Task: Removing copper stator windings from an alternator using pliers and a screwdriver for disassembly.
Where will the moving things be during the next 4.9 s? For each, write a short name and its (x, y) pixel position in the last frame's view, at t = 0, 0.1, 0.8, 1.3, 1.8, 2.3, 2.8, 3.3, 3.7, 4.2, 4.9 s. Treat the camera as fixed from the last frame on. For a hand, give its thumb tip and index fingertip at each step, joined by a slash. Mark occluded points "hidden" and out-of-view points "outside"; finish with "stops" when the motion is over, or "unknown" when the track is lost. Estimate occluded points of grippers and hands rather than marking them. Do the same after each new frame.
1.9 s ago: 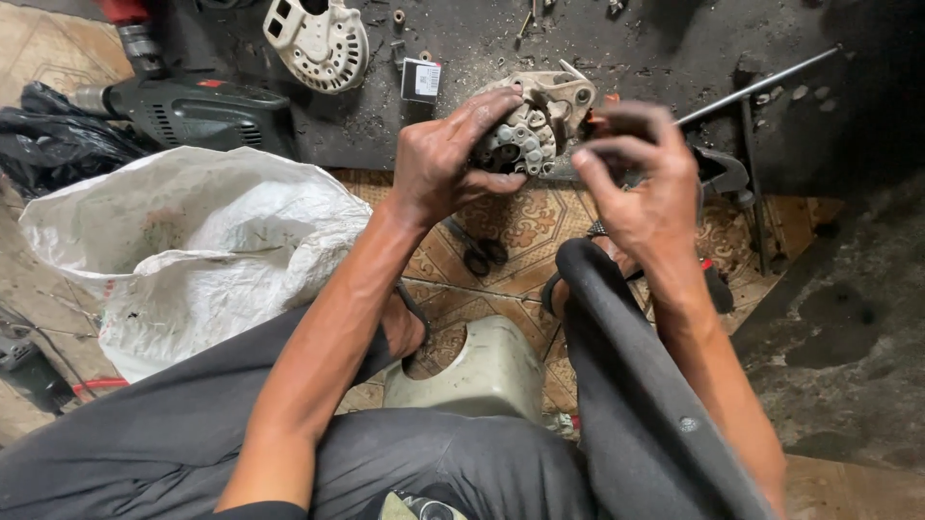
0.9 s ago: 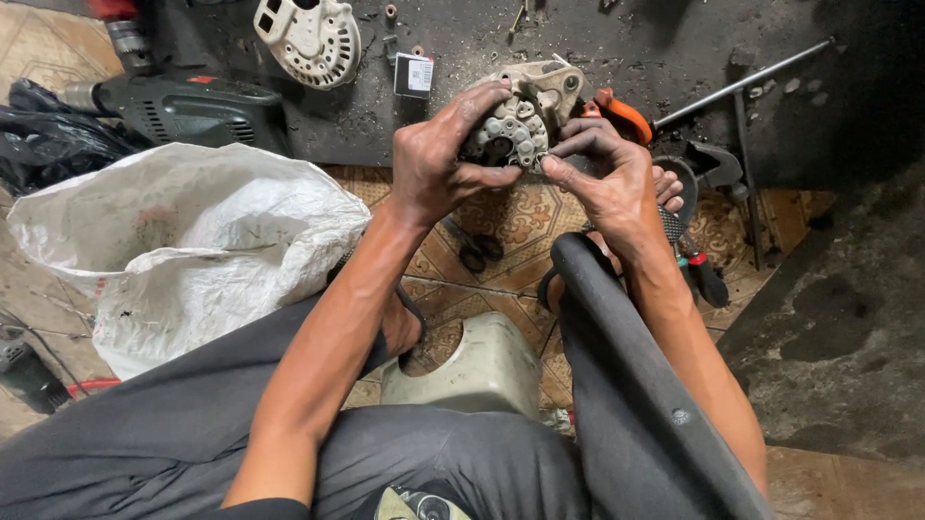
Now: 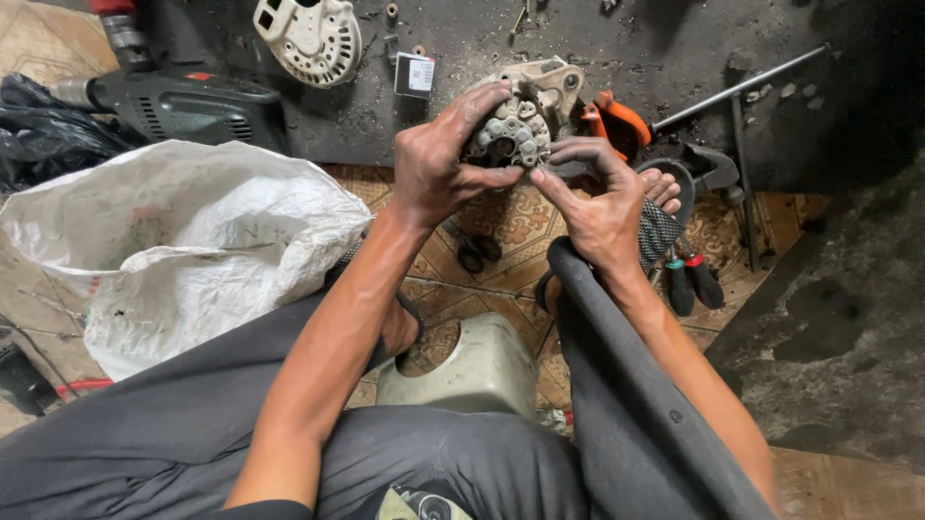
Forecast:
silver alternator body: (523, 114) (523, 115) (521, 114) (519, 115) (520, 116) (526, 118) (520, 115) (517, 113) (505, 118) (488, 129) (482, 131)
grey horseshoe-shaped rectifier plate: (515, 131) (515, 132) (513, 133) (510, 132) (510, 134) (512, 134) (507, 132) (503, 132) (489, 131) (466, 135) (468, 140)
left hand: (531, 166)/(504, 90) (531, 166)/(504, 90) (530, 166)/(503, 91) (529, 167)/(501, 91) (527, 173)/(504, 93) (526, 171)/(511, 91) (527, 174)/(511, 89) (525, 173)/(502, 92) (516, 182)/(499, 97) (459, 150)/(454, 118) (451, 144)/(446, 153)
right hand: (533, 179)/(553, 162) (534, 176)/(553, 161) (535, 175)/(549, 163) (534, 175)/(546, 165) (557, 171)/(557, 152) (547, 160)/(548, 133) (551, 156)/(548, 130) (548, 155)/(545, 130) (519, 152)/(533, 95) (504, 149)/(488, 98) (499, 150)/(489, 106)

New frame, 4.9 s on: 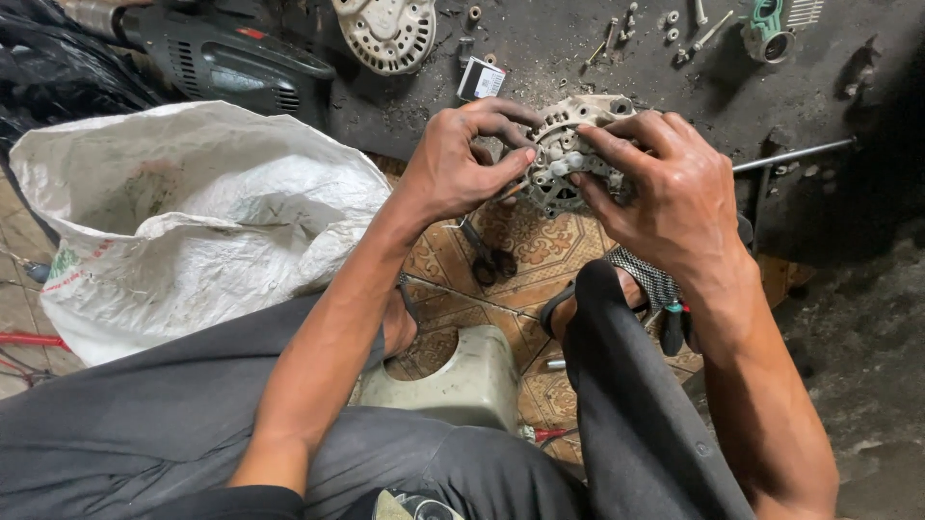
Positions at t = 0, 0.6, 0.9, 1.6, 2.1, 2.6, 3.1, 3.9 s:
silver alternator body: (569, 150) (571, 149) (573, 149) (569, 146) (584, 150) (588, 147) (606, 133) (620, 114)
grey horseshoe-shaped rectifier plate: (569, 160) (571, 161) (581, 171) (598, 165) (808, 104) (796, 114) (828, 132) (828, 132)
left hand: (534, 156)/(525, 163) (541, 154)/(525, 168) (530, 132)/(527, 141) (533, 121)/(551, 103) (545, 132)/(559, 91) (563, 119)/(572, 83) (602, 72)/(587, 58) (620, 33)/(601, 47)
right hand: (580, 172)/(584, 128) (583, 176)/(583, 125) (590, 192)/(604, 143) (632, 157)/(629, 137) (830, 113)/(828, 102) (790, 141)/(809, 130) (672, 152)/(669, 128) (710, 116)/(677, 99)

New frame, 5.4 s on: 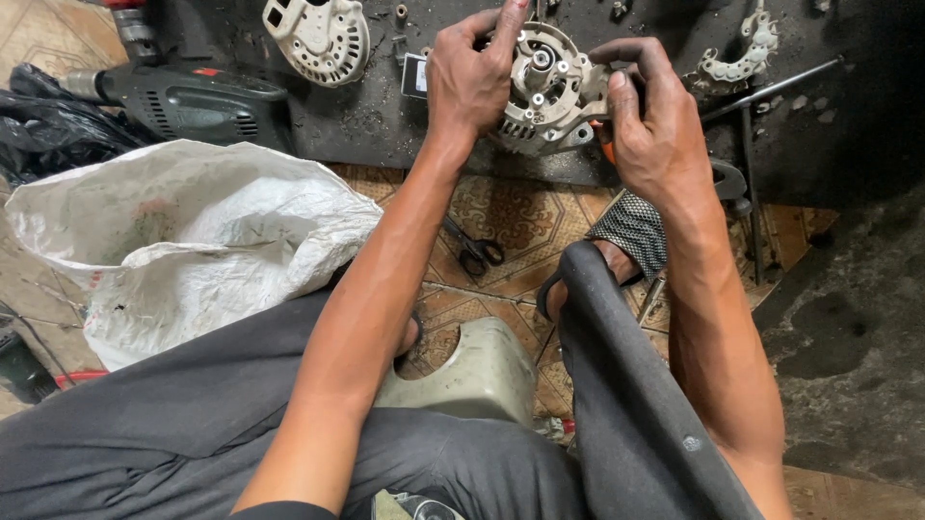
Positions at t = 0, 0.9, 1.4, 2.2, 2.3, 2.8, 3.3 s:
silver alternator body: (541, 87) (543, 87) (540, 87) (539, 90) (539, 90) (533, 108) (522, 117)
left hand: (517, 10)/(515, 15) (519, 10)/(513, 13) (516, 11)/(512, 12) (516, 15)/(514, 15) (516, 15)/(513, 15) (504, 46)/(509, 31) (480, 99)/(492, 65)
right hand: (615, 77)/(598, 56) (618, 82)/(593, 79) (614, 77)/(590, 67) (614, 89)/(582, 80) (613, 88)/(584, 77) (595, 116)/(598, 74) (603, 130)/(619, 93)

